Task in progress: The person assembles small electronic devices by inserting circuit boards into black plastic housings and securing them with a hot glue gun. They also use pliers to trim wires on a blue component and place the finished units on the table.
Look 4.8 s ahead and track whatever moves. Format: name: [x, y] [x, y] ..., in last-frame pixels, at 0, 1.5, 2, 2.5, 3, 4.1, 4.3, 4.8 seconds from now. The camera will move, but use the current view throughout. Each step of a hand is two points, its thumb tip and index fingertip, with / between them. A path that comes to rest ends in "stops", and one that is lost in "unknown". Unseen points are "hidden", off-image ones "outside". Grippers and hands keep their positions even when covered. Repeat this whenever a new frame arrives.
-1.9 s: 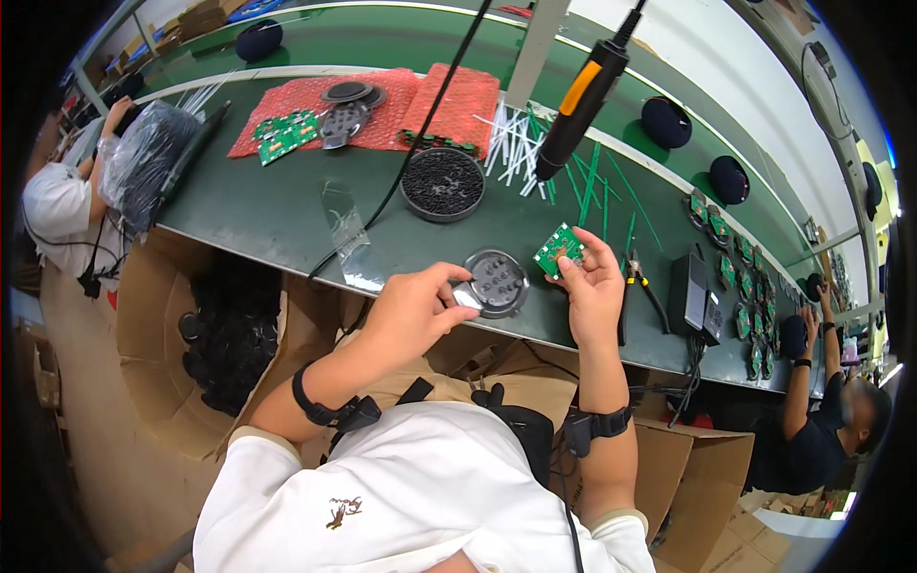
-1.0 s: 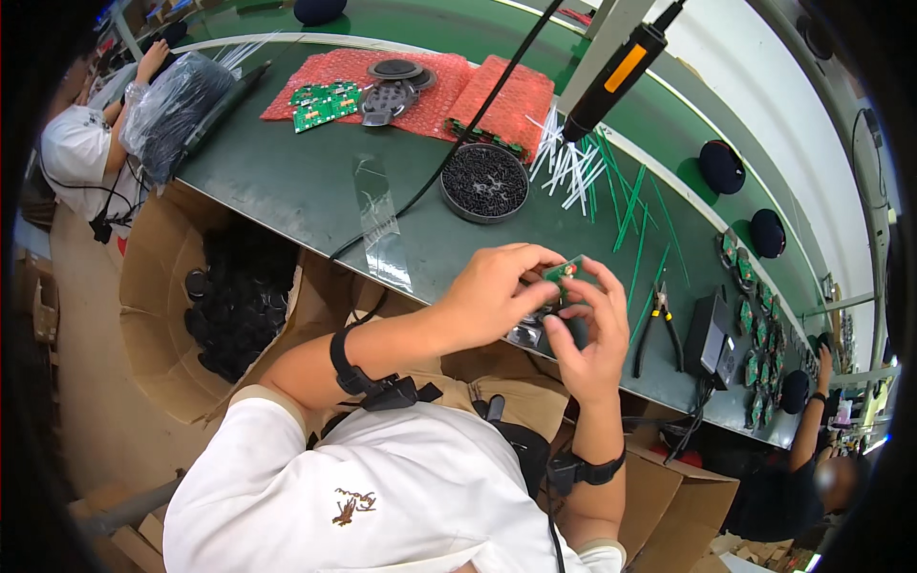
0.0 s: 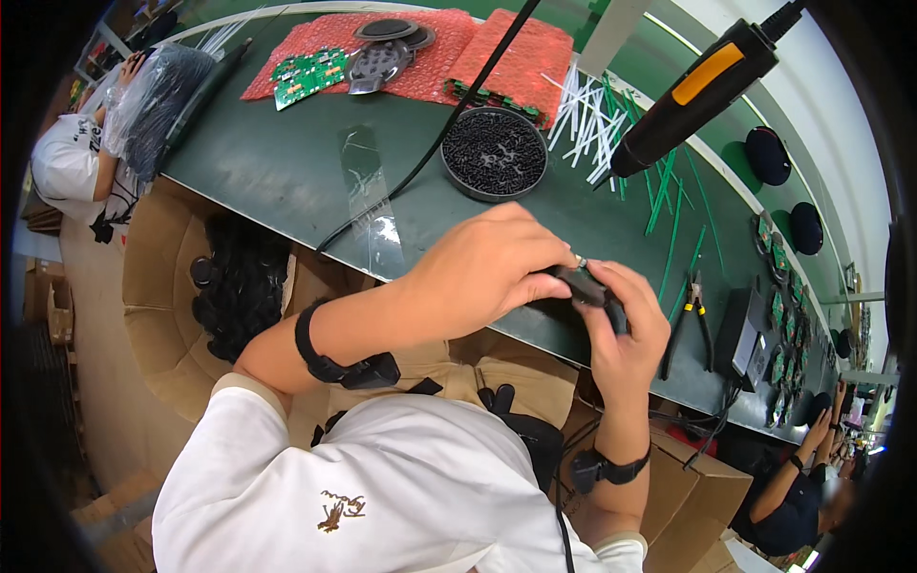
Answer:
green circuit board: hidden [588, 267] [570, 281] [553, 304] stops
round black plastic housing: [580, 286] [585, 283] [569, 293] [556, 303] stops
black and orange electric screwdriver: [693, 97] [693, 97] [693, 97] [693, 97] [693, 97] [734, 164] [751, 192] [762, 237]
left hand: [549, 296]/[567, 258] [568, 295]/[572, 266] [545, 327]/[562, 278] [517, 367]/[551, 307] [513, 204]/[515, 193] [501, 151]/[499, 138] [503, 182]/[504, 177] [537, 280]/[541, 267]
right hand: [579, 301]/[594, 267] [579, 289]/[596, 278] [572, 314]/[585, 300] [561, 330]/[581, 296] [597, 277]/[623, 231] [680, 153]/[687, 110] [704, 166]/[700, 136] [717, 192]/[711, 161]

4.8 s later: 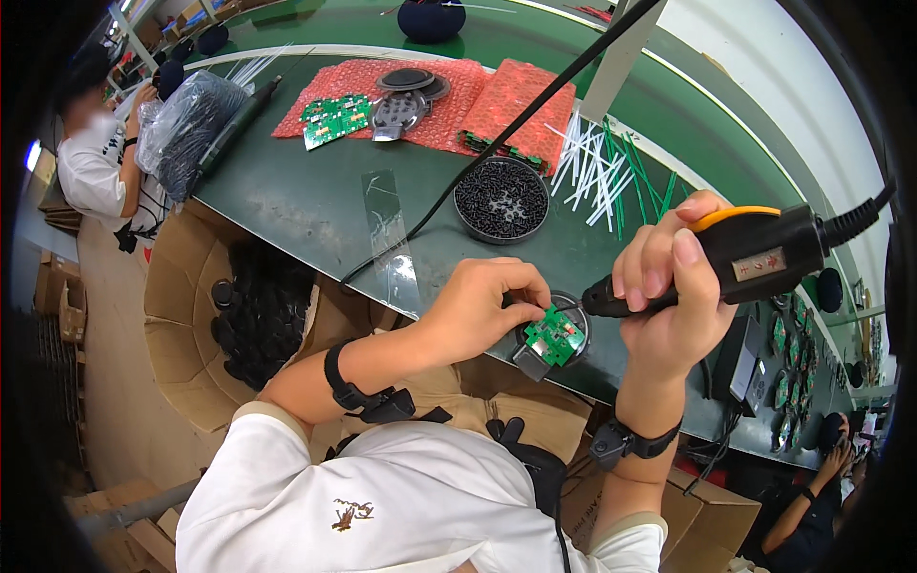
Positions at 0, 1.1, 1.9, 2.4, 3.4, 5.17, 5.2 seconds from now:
black and orange electric screwdriver: [716, 262] [702, 272] [695, 264] [681, 261] [702, 238] stops
left hand: [538, 314]/[542, 302] [540, 321]/[550, 302] [550, 333]/[569, 302] [547, 336]/[562, 302] [545, 333]/[561, 296] [526, 326]/[529, 319] [528, 327]/[530, 320]
right hand: [681, 228]/[680, 200] [665, 247]/[673, 209] [635, 235]/[648, 208] [613, 239]/[633, 211] [636, 225]/[663, 186] [762, 177]/[759, 173] [734, 153]/[731, 148]

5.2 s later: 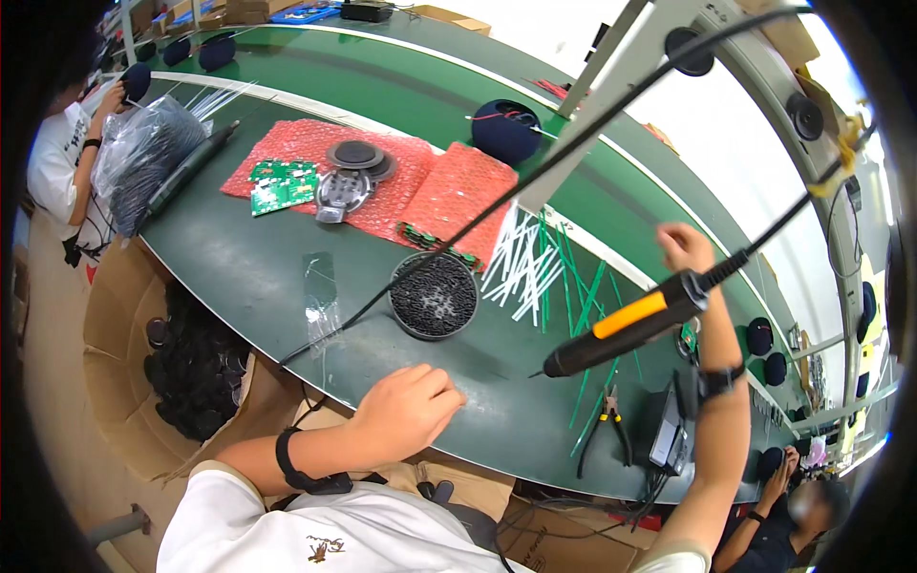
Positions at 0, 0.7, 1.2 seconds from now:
dark blue round speaker shell with wires: [506, 130] [618, 199] [553, 460]
left hand: [451, 411]/[454, 406] [451, 410]/[452, 404] [559, 462]/[591, 401]
right hand: [663, 237]/[661, 231] [656, 167]/[652, 177] [655, 418]/[649, 428]

